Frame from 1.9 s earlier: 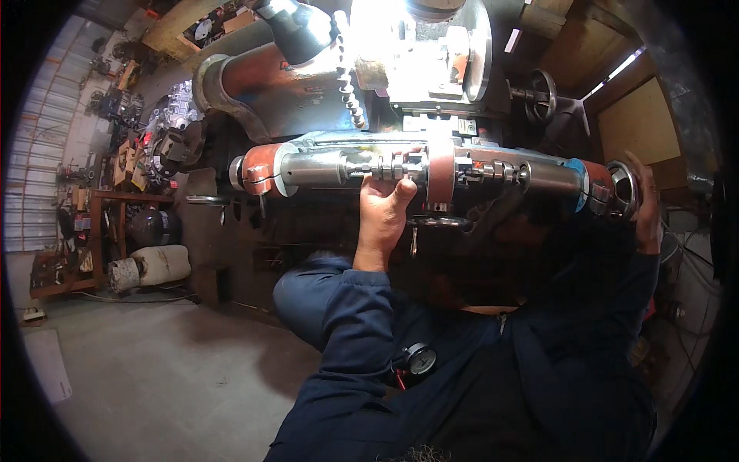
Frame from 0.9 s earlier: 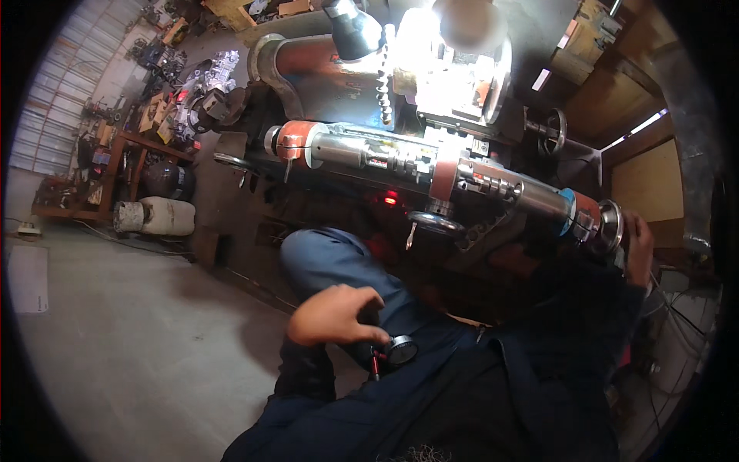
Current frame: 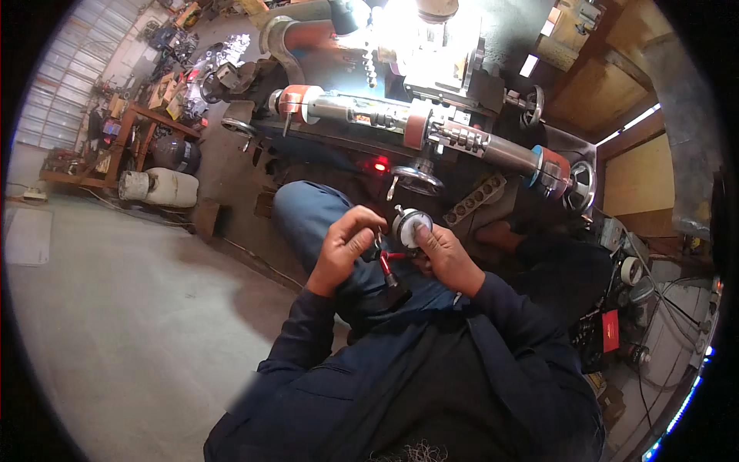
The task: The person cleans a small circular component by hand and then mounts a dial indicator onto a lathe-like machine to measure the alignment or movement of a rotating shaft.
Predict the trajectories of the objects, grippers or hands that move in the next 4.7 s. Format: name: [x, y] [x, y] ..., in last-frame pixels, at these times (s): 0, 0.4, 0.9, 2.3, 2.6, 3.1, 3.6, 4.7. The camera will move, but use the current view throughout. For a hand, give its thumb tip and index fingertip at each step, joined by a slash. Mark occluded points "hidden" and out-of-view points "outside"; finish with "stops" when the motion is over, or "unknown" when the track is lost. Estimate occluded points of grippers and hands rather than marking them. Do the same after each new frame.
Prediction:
dial indicator with red-armed magnetic stand: [404, 237] [409, 271] [396, 265] [384, 63] [378, 67] [381, 69] [390, 63] [391, 66]
left hand: [378, 234]/[384, 226] [395, 273]/[389, 269] [397, 253]/[399, 253] [333, 105]/[341, 93] [330, 99]/[328, 77] [334, 107]/[338, 80] [370, 58]/[372, 44] [367, 51]/[366, 42]
right hand: [421, 228]/[403, 241] [411, 278]/[411, 271] [409, 268]/[416, 262] [393, 75]/[397, 46] [388, 80]/[391, 48] [385, 81]/[397, 57] [393, 68]/[399, 57] [391, 72]/[401, 58]

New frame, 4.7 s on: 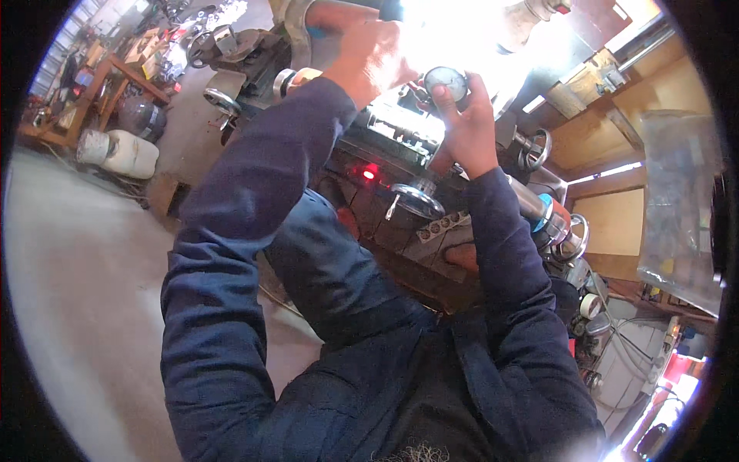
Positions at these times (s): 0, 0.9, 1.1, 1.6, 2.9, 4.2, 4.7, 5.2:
left hand: [410, 57]/[410, 46] [408, 67]/[401, 55] [419, 61]/[408, 54] [409, 62]/[401, 53] [407, 67]/[387, 58] [323, 53]/[312, 47] [292, 65]/[290, 67] [293, 67]/[293, 63]
right hand: [434, 89]/[444, 76] [435, 87]/[445, 77] [436, 88]/[445, 78] [436, 85]/[438, 80] [424, 90]/[441, 76] [418, 124]/[447, 98] [500, 143]/[523, 115] [572, 266]/[573, 260]

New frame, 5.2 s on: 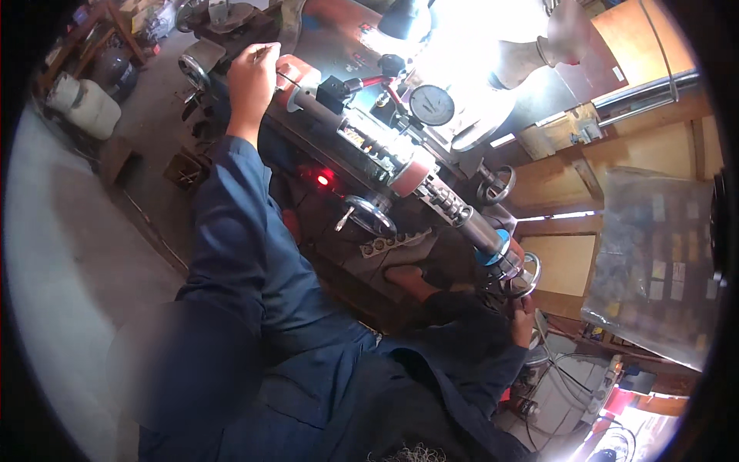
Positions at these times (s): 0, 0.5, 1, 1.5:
left hand: [278, 51]/[278, 48] [268, 50]/[273, 49] [251, 49]/[258, 37] [374, 180]/[370, 168]
right hand: [517, 301]/[518, 295] [521, 271]/[518, 267] [511, 269]/[507, 265] [498, 345]/[502, 342]

